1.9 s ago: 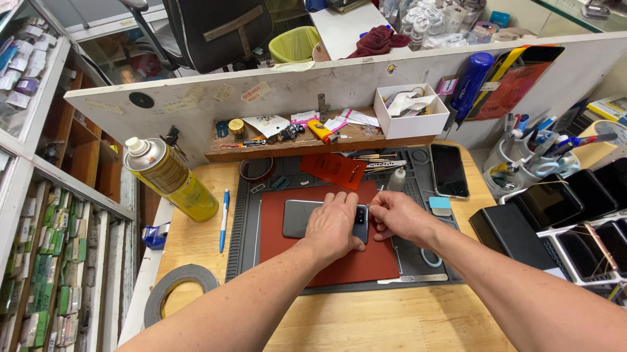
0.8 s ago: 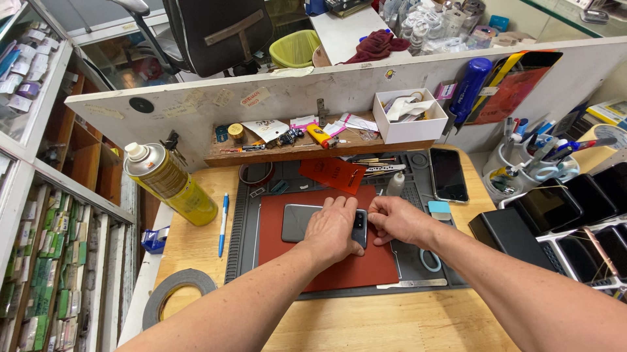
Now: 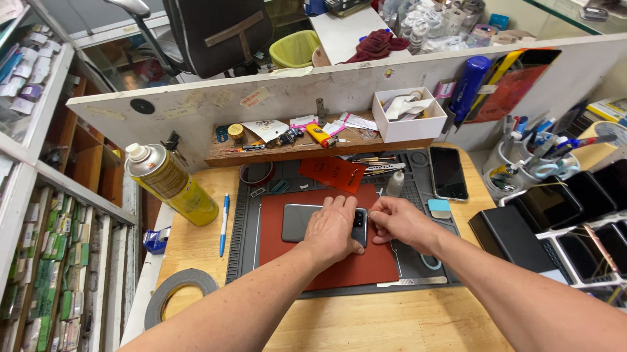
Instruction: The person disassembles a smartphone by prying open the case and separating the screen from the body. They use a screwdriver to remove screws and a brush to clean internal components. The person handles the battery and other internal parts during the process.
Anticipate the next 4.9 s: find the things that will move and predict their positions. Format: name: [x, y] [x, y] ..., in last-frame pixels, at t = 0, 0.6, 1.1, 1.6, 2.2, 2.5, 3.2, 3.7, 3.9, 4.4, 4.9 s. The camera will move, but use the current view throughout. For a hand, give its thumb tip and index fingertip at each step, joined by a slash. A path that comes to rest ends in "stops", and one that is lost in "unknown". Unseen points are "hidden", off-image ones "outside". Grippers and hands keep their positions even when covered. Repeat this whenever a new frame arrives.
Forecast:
right hand: [369, 213]/[371, 220] [366, 215]/[370, 222] [368, 216]/[371, 224] [365, 215]/[368, 222] [365, 216]/[371, 224] [365, 217]/[370, 225] [362, 222]/[370, 229] [363, 215]/[365, 222] [362, 216]/[364, 225] [361, 226]/[372, 235] [364, 233]/[370, 236]

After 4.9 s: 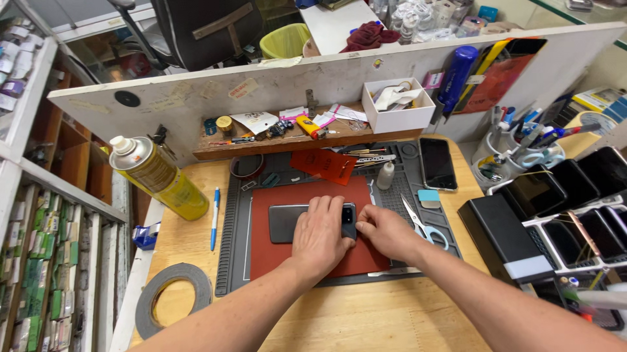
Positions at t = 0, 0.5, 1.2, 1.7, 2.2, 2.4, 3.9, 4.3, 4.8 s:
left hand: [350, 244]/[342, 204] [354, 231]/[348, 204] [356, 231]/[344, 201] [346, 217]/[344, 198] [345, 218]/[344, 198] [346, 218]/[344, 199] stops
right hand: [357, 225]/[363, 228] [363, 217]/[363, 223] [367, 203]/[364, 197] [365, 203]/[363, 204] [364, 205]/[364, 202] [364, 207]/[365, 204] [362, 211]/[364, 210] [362, 219]/[365, 218] [361, 212]/[363, 209]

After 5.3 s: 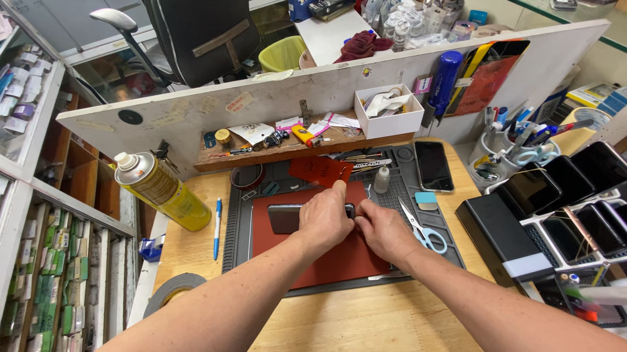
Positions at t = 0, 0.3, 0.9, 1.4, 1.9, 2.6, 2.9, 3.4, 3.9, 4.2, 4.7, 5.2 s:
dark gray smartphone: [311, 219] [311, 220] [311, 219] [314, 219] [298, 222] [289, 224] [292, 225] [273, 218] stops
thin orange plastic pry strip: hidden hidden hidden hidden [351, 206] [340, 211] [339, 211] [317, 189] [308, 189] [308, 189] [309, 188] [321, 193]
small translucent dropper bottle: [381, 180] [381, 180] [381, 180] [381, 180] [381, 180] [358, 209] [352, 210] [325, 193] [315, 192] [317, 191] [318, 191] [377, 196]
left hand: [350, 221]/[338, 202] [345, 223]/[339, 202] [344, 221]/[337, 202] [330, 232]/[326, 211] [321, 229]/[306, 210] [313, 231]/[294, 206] [314, 226]/[297, 210] [297, 211]/[282, 208] [288, 211]/[280, 209] [289, 211]/[280, 210] [289, 211]/[281, 209] [298, 215]/[278, 211]
right hand: [357, 219]/[359, 217] [357, 223]/[362, 223] [358, 222]/[360, 221] [358, 224]/[362, 222] [382, 194]/[389, 190] [351, 217]/[354, 205] [342, 209]/[352, 200] [321, 192]/[326, 182] [311, 191]/[315, 184] [311, 189]/[317, 181] [310, 190]/[318, 182] [374, 187]/[368, 186]

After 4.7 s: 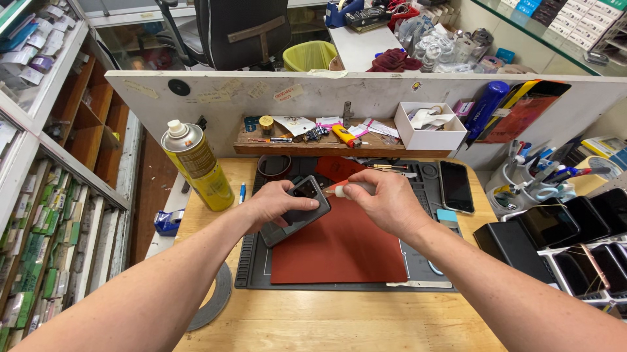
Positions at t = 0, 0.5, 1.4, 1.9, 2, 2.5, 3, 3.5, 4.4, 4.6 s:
dark gray smartphone: [293, 211] [295, 212] [308, 212] stops
thin orange plastic pry strip: [336, 187] [345, 193] [362, 220] hidden hidden hidden hidden hidden hidden hidden
small translucent dropper bottle: [357, 190] [403, 205] [405, 189] stops
left hand: [315, 205]/[303, 202] [321, 210]/[299, 204] [330, 218]/[331, 197] [335, 218]/[331, 199] [336, 219]/[333, 199] [339, 216]/[335, 197] [344, 221]/[335, 199] [348, 199]/[335, 200] stops
right hand: [345, 187]/[351, 181] [400, 196]/[392, 194] [410, 199]/[424, 178] [351, 222]/[352, 217] [350, 221]/[352, 219] [351, 217]/[352, 218] [349, 224]/[356, 223] stops

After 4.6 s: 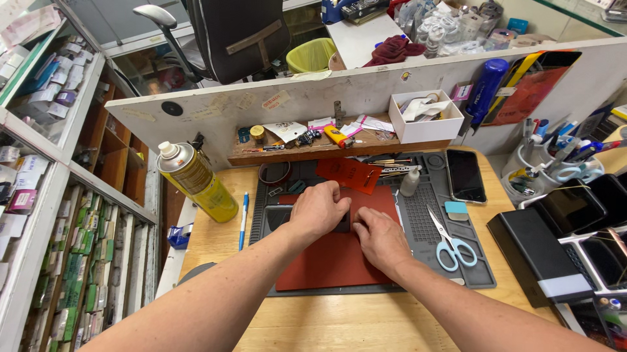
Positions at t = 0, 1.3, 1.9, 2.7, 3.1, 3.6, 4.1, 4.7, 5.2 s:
dark gray smartphone: [307, 218] [306, 218] [308, 219] [308, 218] [307, 218] [310, 214] [338, 222] [339, 212] [342, 214]
left hand: [348, 202]/[334, 204] [347, 201]/[334, 203] [346, 201]/[334, 203] [348, 201]/[335, 203] [348, 201]/[334, 203] [348, 219]/[335, 207] [346, 175]/[346, 187] [349, 171]/[341, 180] [355, 172]/[346, 182]
right hand: [355, 226]/[359, 225] [354, 228]/[357, 227] [351, 236]/[358, 232] [353, 232]/[358, 231] [352, 231]/[359, 231] [356, 230]/[360, 227] [369, 187]/[372, 190] [363, 176]/[365, 181] [370, 180]/[372, 178]

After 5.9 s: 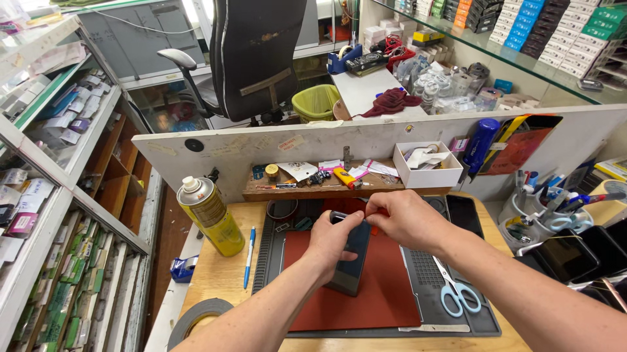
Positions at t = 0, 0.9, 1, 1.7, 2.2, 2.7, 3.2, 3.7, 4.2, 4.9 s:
left hand: [361, 213]/[350, 222] [361, 214]/[351, 223] [360, 214]/[350, 222] [362, 215]/[351, 224] [362, 216]/[351, 224] [362, 215]/[351, 223] [360, 214]/[349, 222] [357, 219]/[350, 225] [352, 252]/[348, 249] [350, 275]/[352, 241]
right hand: [371, 220]/[372, 217] [375, 223]/[376, 219] [375, 223]/[375, 219] [374, 226]/[373, 230] [373, 233]/[371, 234] [371, 239]/[369, 243] [369, 241]/[368, 246] [371, 238]/[372, 241] [349, 248]/[366, 228] [353, 259]/[364, 224]

